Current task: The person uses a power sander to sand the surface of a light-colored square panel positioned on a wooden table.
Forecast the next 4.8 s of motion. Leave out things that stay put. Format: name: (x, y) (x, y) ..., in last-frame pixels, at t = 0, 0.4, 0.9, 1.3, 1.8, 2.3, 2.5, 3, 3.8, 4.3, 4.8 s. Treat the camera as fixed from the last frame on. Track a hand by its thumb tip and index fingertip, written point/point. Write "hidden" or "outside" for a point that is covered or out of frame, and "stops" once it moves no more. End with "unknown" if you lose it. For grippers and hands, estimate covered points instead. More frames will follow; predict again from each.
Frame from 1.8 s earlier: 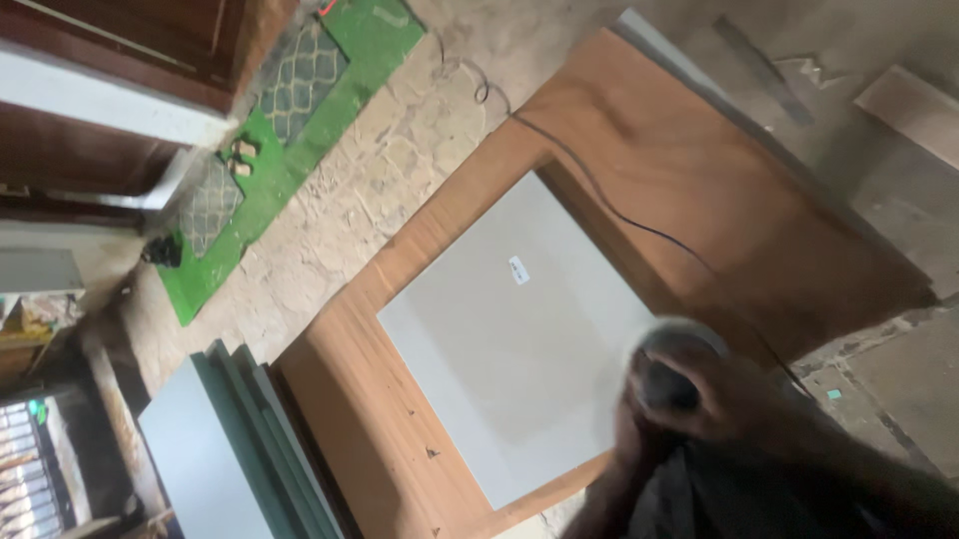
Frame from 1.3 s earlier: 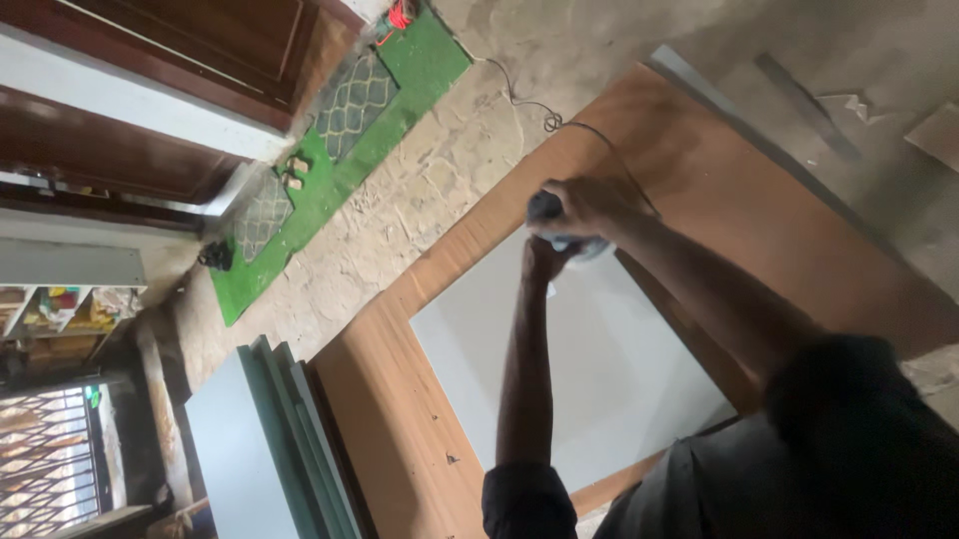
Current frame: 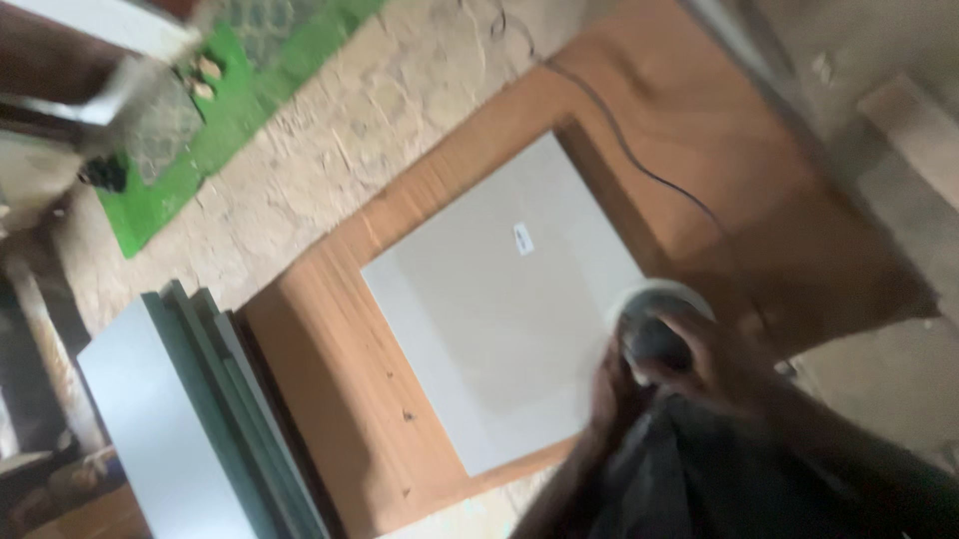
dark gray corded power sander: (656, 332) (586, 200) (585, 233) (580, 340) (516, 311) (538, 273) (547, 241) (535, 199) (518, 165) (505, 152) (495, 162)
left hand: (664, 374)/(616, 321) (601, 229)/(581, 205) (615, 261)/(558, 230) (602, 345)/(572, 319) (531, 308)/(490, 297) (558, 257)/(527, 263) (561, 231)/(538, 233) (544, 189)/(520, 201) (528, 159)/(505, 165) (513, 139)/(484, 158) (503, 156)/(484, 178)
right hand: (639, 366)/(653, 308) (566, 221)/(584, 173) (567, 257)/(573, 217) (574, 376)/(569, 318) (707, 348)/(710, 294) outside outside outside outside (526, 148)/(466, 153) (501, 167)/(454, 170)

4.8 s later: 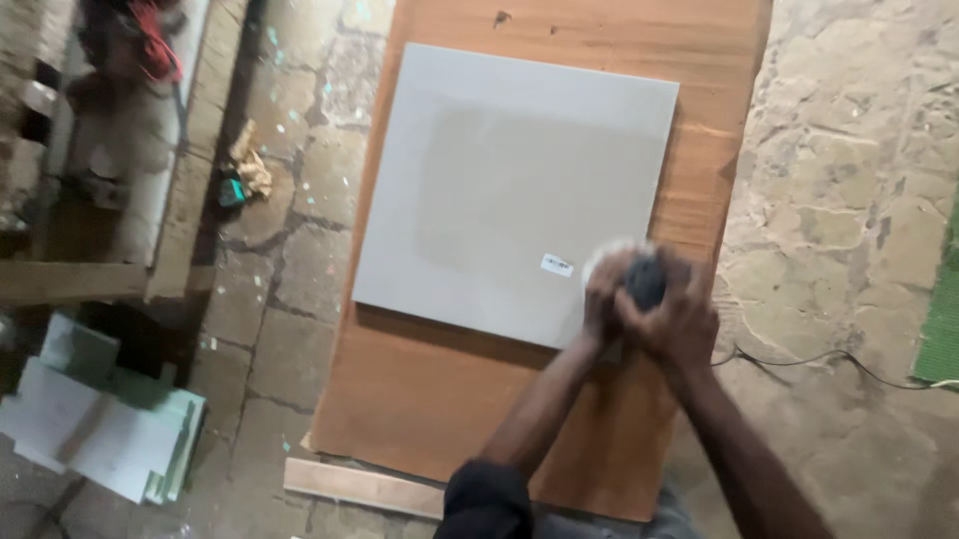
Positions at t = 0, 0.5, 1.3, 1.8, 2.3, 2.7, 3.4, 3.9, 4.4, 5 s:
dark gray corded power sander: (641, 284) (673, 92) (657, 137) (632, 316) (658, 98) (646, 231) (644, 67) (602, 353) (646, 63) (609, 337)
left hand: (649, 288)/(643, 256) (676, 111)/(660, 80) (643, 170)/(641, 142) (633, 312)/(622, 285) (640, 154)/(633, 125) (632, 237)/(631, 213) (645, 111)/(630, 86) (608, 339)/(598, 313) (647, 102)/(636, 76) (607, 319)/(600, 298)
right hand: (621, 294)/(662, 244) (656, 99)/(705, 42) (637, 144)/(685, 88) (610, 328)/(645, 272) (634, 107)/(683, 47) (623, 249)/(665, 192) (622, 84)/(672, 28) (577, 373)/(607, 312) (622, 73)/(672, 17) (590, 346)/(626, 290)

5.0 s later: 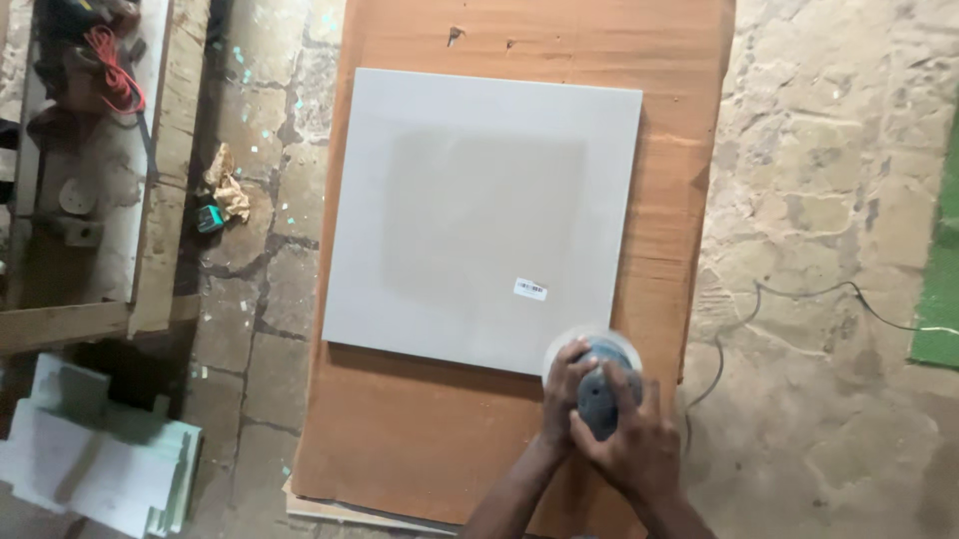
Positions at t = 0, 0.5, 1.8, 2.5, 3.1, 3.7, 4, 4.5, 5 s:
dark gray corded power sander: (598, 392) (623, 88) (553, 276) (614, 85) (592, 350) (604, 233) (580, 232) (588, 176) (625, 288)
left hand: (597, 367)/(590, 344) (639, 98)/(625, 73) (554, 284)/(545, 249) (591, 92)/(622, 94) (578, 349)/(576, 316) (585, 234)/(583, 218) (558, 235)/(571, 234) (602, 197)/(580, 171) (616, 288)/(597, 254)
right hand: (576, 408)/(611, 351) (600, 105)/(644, 46) (529, 286)/(567, 240) (589, 105)/(633, 43) (566, 368)/(609, 314) (578, 245)/(622, 194) (563, 258)/(594, 203) (567, 198)/(597, 140) (644, 301)/(632, 245)

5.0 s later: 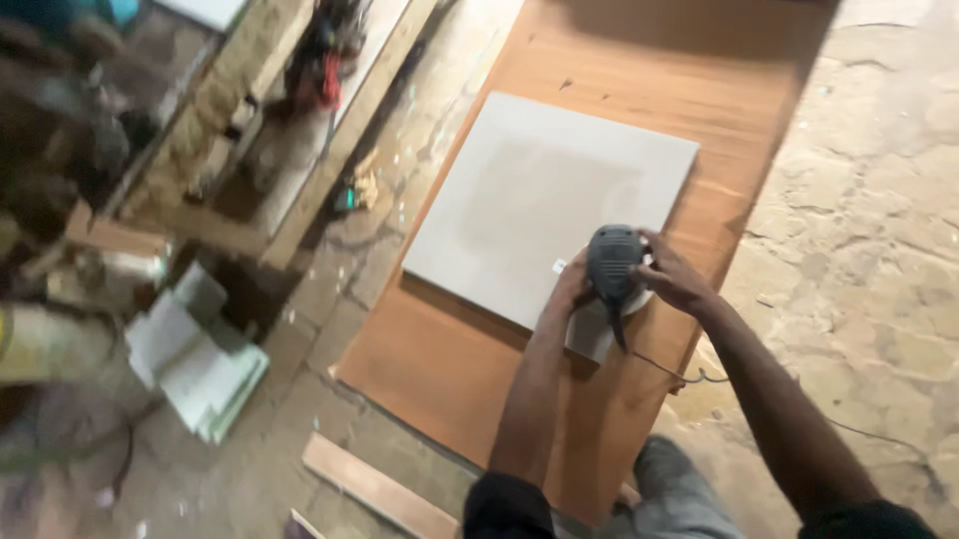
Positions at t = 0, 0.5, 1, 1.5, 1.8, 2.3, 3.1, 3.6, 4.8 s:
dark gray corded power sander: (614, 266) (634, 279) (633, 261) (680, 152) (673, 168) (661, 221) (641, 219) (667, 194) (668, 195)
left hand: (607, 272)/(603, 241) (620, 279)/(622, 249) (665, 260)/(648, 223) (716, 136)/(708, 102) (712, 154)/(708, 118) (698, 211)/(692, 180) (674, 220)/(669, 189) (699, 197)/(694, 162) (686, 206)/(680, 174)
right hand: (626, 266)/(633, 227) (623, 288)/(623, 258) (613, 276)/(622, 257) (645, 240)/(654, 238) (639, 193)/(643, 193) (659, 229)/(639, 223) (655, 233)/(627, 223) (680, 213)/(651, 203) (658, 200)/(664, 192)

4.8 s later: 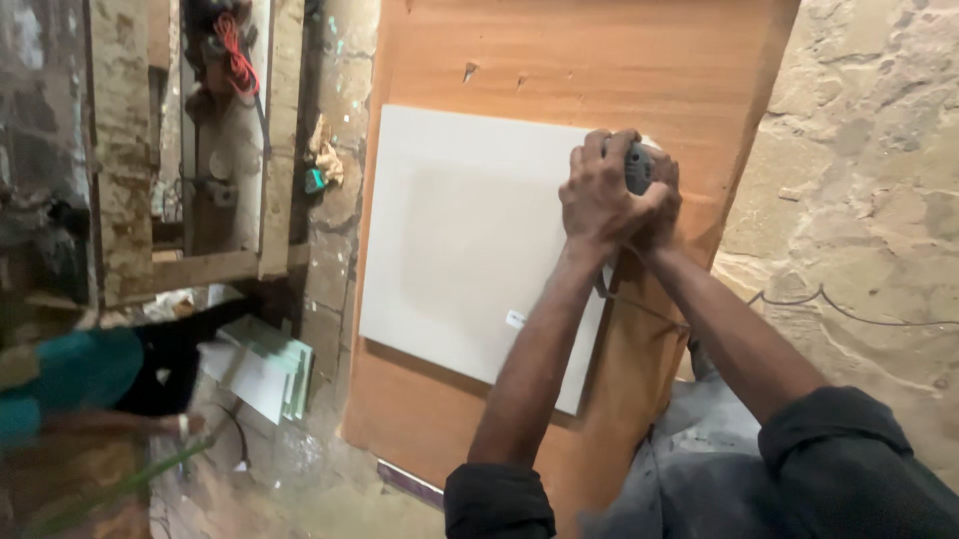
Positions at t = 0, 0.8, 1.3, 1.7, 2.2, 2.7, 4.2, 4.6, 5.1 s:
dark gray corded power sander: (632, 171) (591, 305) (606, 121) (589, 267) (588, 266) (657, 251) (635, 236) (625, 267) (626, 262)
left hand: (657, 190)/(634, 141) (616, 317)/(585, 279) (637, 127)/(605, 89) (616, 270)/(578, 240) (597, 264)/(566, 241) (486, 361)/(494, 351) (497, 356)/(499, 360) stops
right hand: (623, 177)/(632, 154) (593, 302)/(596, 271) (592, 152)/(620, 110) (574, 279)/(601, 233) (584, 294)/(594, 239) (639, 257)/(632, 213) (616, 226)/(617, 212) (608, 255)/(609, 235) (610, 253)/(612, 232)

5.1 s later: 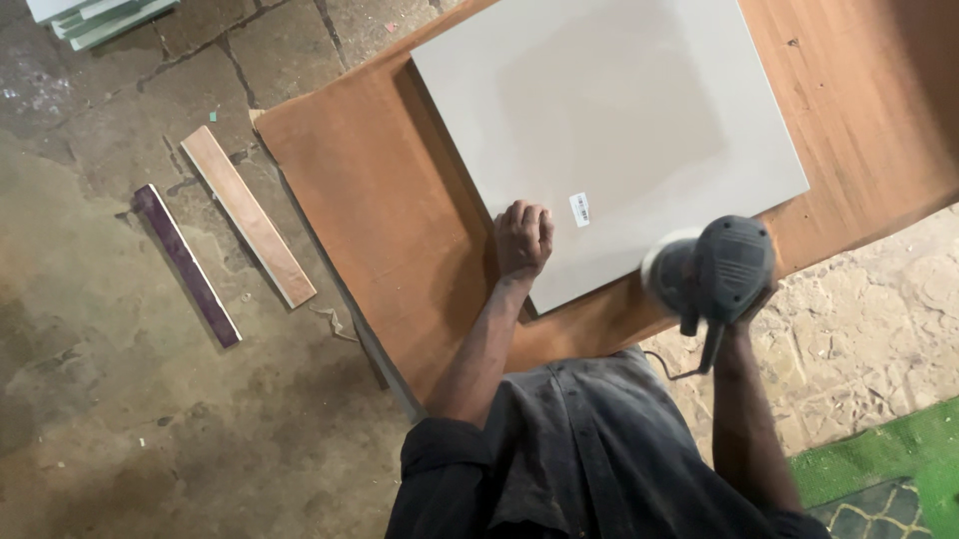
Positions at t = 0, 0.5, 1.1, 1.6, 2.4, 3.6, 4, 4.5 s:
dark gray corded power sander: (718, 273) (703, 276) (710, 263) (759, 239) (778, 252) (744, 262) (768, 270) (762, 292)
left hand: (548, 214)/(542, 214) (547, 210)/(542, 213) (546, 205)/(541, 208) (546, 205)/(541, 208) (552, 204)/(546, 209) (570, 213)/(565, 217) (575, 215)/(569, 219) (577, 224)/(569, 228)
right hand: (723, 257)/(737, 249) (708, 264)/(723, 254) (714, 248)/(730, 237) (764, 218)/(782, 208) (785, 240)/(802, 229) (742, 250)/(757, 231) (762, 258)/(780, 241) (755, 276)/(774, 259)

